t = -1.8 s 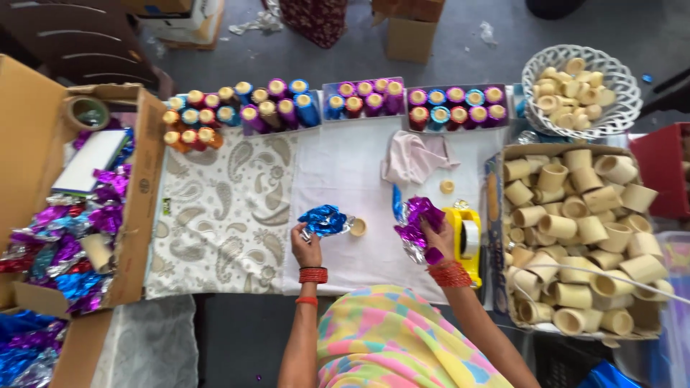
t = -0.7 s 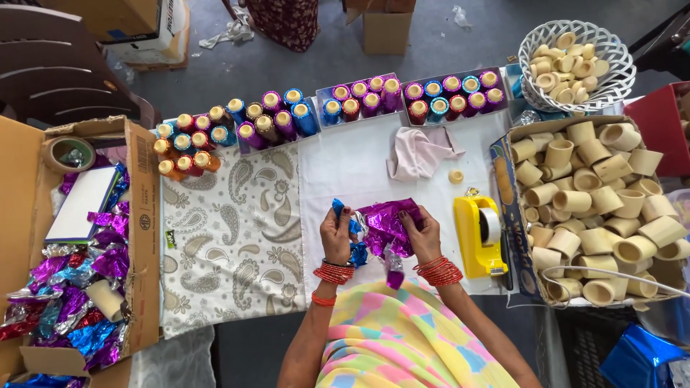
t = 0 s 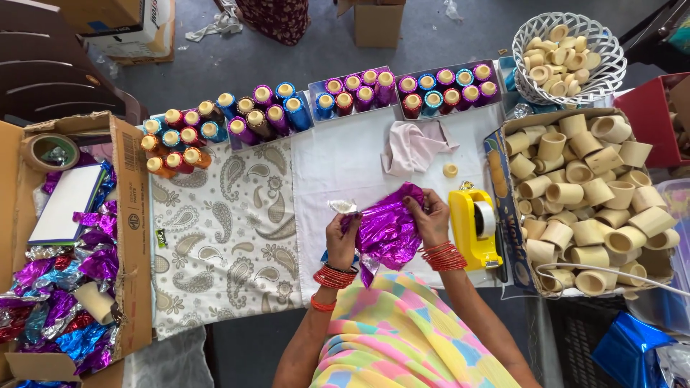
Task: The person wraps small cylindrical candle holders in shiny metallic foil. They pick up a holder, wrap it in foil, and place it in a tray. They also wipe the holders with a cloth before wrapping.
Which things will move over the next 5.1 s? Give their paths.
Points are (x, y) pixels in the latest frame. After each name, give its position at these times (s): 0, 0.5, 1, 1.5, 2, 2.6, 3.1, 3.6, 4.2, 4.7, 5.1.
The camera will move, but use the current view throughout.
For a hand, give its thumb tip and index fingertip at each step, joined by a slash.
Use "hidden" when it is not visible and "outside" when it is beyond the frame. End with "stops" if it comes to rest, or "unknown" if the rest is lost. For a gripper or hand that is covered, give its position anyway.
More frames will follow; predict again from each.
purple foil sheet: (388, 230) (376, 209) (366, 211) (366, 186) (359, 225) (359, 236) (349, 192) (332, 182) (349, 187) (357, 185) (373, 217)
small blue foil scrap: (343, 206) (330, 198) (334, 202) (303, 191) (313, 174) (382, 208) (394, 217) (403, 231) (419, 232) (428, 233) hidden
left hand: (359, 215)/(360, 217) (349, 203)/(351, 211) (353, 201)/(352, 197) (326, 190)/(332, 196) (323, 185)/(319, 183) (371, 210)/(374, 198) (374, 213)/(377, 206) (381, 217)/(387, 211) (374, 211)/(391, 199) (359, 212)/(376, 190) (372, 200)/(381, 192)
right hand: (407, 199)/(409, 193) (375, 256)/(385, 226) (371, 245)/(366, 232) (393, 243)/(384, 237) (402, 250)/(398, 248) (381, 251)/(409, 193) (416, 204)/(410, 196) (405, 220)/(408, 214) (410, 229)/(429, 229) (438, 233)/(437, 222) (473, 330)/(473, 331)

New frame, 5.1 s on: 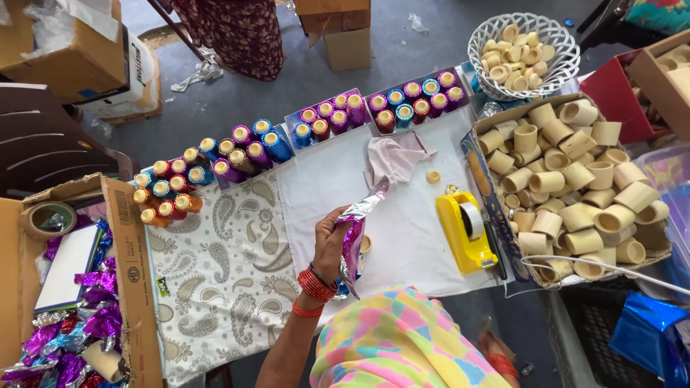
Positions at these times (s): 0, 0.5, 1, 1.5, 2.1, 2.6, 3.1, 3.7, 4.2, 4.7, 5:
purple foil sheet: (355, 235) (368, 256) (360, 282) (365, 287) (369, 301) (372, 300) (370, 306) (368, 310) (360, 308) (342, 273) (365, 301)
left hand: (351, 219)/(359, 210) (362, 230)/(371, 223) (364, 255)/(376, 249) (367, 256)/(366, 225) (368, 251)/(371, 244) (381, 263)/(376, 253) (371, 253)/(373, 252) (374, 251)/(377, 256) (380, 271)/(377, 260) (378, 274)/(379, 275) (382, 273)/(382, 267)
right hand: (487, 333)/(488, 334) (483, 324)/(484, 322) (398, 253)/(417, 239) (389, 247)/(385, 234) (394, 244)/(383, 243) (395, 249)/(389, 250) (391, 254)/(389, 254) (393, 253)/(394, 254) (395, 258)/(394, 256) (406, 245)/(399, 253) (400, 266)/(393, 248)

